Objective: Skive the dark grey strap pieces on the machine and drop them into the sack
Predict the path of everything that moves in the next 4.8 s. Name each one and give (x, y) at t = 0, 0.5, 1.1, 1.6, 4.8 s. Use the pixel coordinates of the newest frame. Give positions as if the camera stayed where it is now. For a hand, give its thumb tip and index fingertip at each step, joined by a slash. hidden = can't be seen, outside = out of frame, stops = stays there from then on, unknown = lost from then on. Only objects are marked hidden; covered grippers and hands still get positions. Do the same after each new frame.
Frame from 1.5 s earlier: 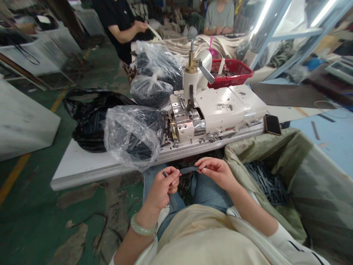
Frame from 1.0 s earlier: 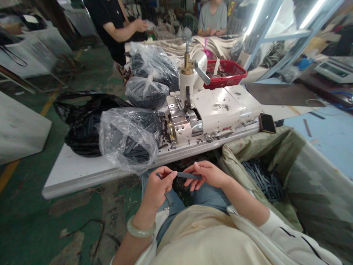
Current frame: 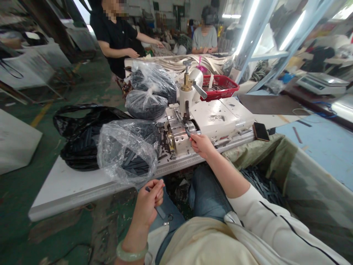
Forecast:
dark grey strap piece: (189, 134) (253, 157) hidden hidden hidden
dark grey strap piece: (159, 208) (160, 194) (177, 186) (182, 187) hidden
left hand: (164, 180)/(163, 188) (154, 171)/(170, 176) (165, 175)/(174, 173) (172, 176)/(176, 179) (123, 144)/(127, 145)
right hand: (188, 132)/(192, 140) (252, 160)/(254, 165) (178, 198)/(181, 206) (199, 172)/(184, 190) (244, 184)/(244, 184)

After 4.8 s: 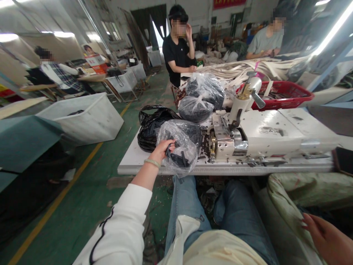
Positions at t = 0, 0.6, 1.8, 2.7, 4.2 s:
bunch of dark grey strap pieces: (172, 152) (169, 175) (202, 194) (205, 183) (190, 174)
dark grey strap piece: hidden hidden (235, 178) (223, 192) (259, 147)
left hand: (174, 137)/(176, 138) (178, 170)/(176, 167) (208, 185)/(210, 175) (216, 177)/(211, 177) (200, 166)/(194, 174)
right hand: (302, 221)/(301, 222) (204, 173)/(200, 168) (235, 182)/(232, 183) (228, 178)/(217, 191) (259, 144)/(254, 150)

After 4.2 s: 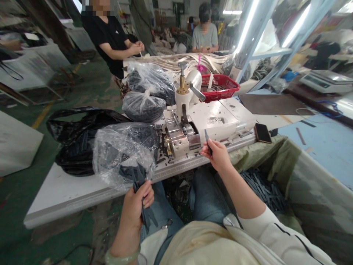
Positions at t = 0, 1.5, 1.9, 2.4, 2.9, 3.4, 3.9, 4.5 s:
bunch of dark grey strap pieces: (141, 194) (175, 208) (173, 210) (172, 207) (172, 205) (169, 202) (165, 203) (168, 209)
dark grey strap piece: hidden (195, 179) (195, 177) (193, 176) (190, 174) (187, 173) (187, 173) (189, 180)
left hand: (153, 180)/(148, 190) (191, 194)/(187, 193) (188, 193)/(182, 196) (188, 194)/(186, 194) (187, 193)/(181, 192) (182, 191)/(177, 191) (181, 190)/(174, 196) (185, 199)/(179, 196)
right hand: (207, 138)/(205, 144) (200, 161)/(195, 166) (199, 171)/(196, 172) (193, 168)/(199, 175) (190, 175)/(185, 174) (186, 173)/(183, 174) (190, 171)/(185, 176) (192, 176)/(185, 181)

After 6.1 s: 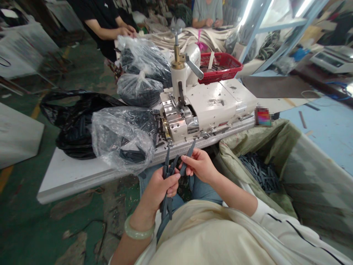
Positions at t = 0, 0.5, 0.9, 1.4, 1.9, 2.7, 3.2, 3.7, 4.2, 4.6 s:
bunch of dark grey strap pieces: (167, 185) (167, 184) (167, 179) (167, 173) (166, 170) (157, 172) (155, 173) (159, 171) (172, 183) (164, 183)
dark grey strap piece: (188, 158) (186, 158) (185, 155) (182, 150) (178, 146) (185, 119) (186, 118) (254, 149) hidden hidden
dark grey strap piece: hidden hidden hidden hidden hidden hidden hidden hidden (180, 164) (185, 158)
left hand: (182, 175)/(177, 175) (182, 175)/(177, 175) (183, 173)/(176, 173) (182, 166)/(176, 167) (183, 162)/(177, 162) (169, 159)/(167, 164) (167, 160)/(164, 164) (172, 162)/(170, 165) (191, 175)/(186, 175) (175, 168)/(176, 170)
right hand: (182, 157)/(183, 162) (189, 156)/(183, 155) (188, 154)/(181, 153) (183, 147)/(179, 149) (178, 146)/(176, 153) (189, 118)/(192, 128) (188, 117)/(191, 124) (257, 141)/(255, 147) (181, 150)/(176, 161) (193, 144)/(187, 152)

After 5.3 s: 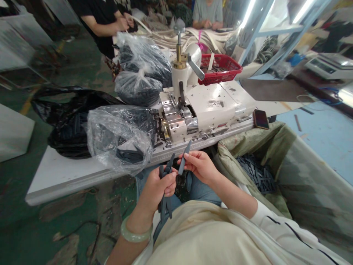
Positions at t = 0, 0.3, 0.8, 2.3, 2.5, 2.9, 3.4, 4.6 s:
bunch of dark grey strap pieces: (165, 186) (166, 185) (167, 189) (167, 189) (167, 189) (166, 189) (168, 187) (161, 180)
right hand: (185, 155)/(180, 158) (185, 154)/(180, 156) (188, 156)/(187, 159) (191, 156)/(185, 155) (190, 157)/(185, 157) (186, 155)/(187, 161) (183, 156)/(183, 163) unknown

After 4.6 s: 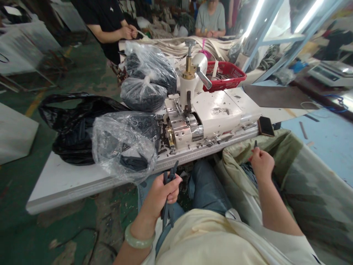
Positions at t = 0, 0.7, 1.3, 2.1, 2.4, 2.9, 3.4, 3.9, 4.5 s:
bunch of dark grey strap pieces: (167, 191) (170, 208) (174, 205) (176, 206) (176, 203) (164, 198) (168, 198) (181, 213) (173, 217)
dark grey strap piece: hidden (180, 181) (197, 173) (198, 169) (193, 162) (188, 127) (256, 143) hidden hidden
dark grey strap piece: hidden hidden hidden hidden hidden hidden hidden (187, 192) (199, 182)
left hand: (182, 178)/(178, 181) (187, 190)/(185, 191) (189, 187)/(186, 186) (192, 187)/(189, 187) (192, 185)/(186, 187) (178, 180)/(175, 182) (183, 181)/(179, 183) (201, 197)/(195, 196) (189, 193)/(187, 196)

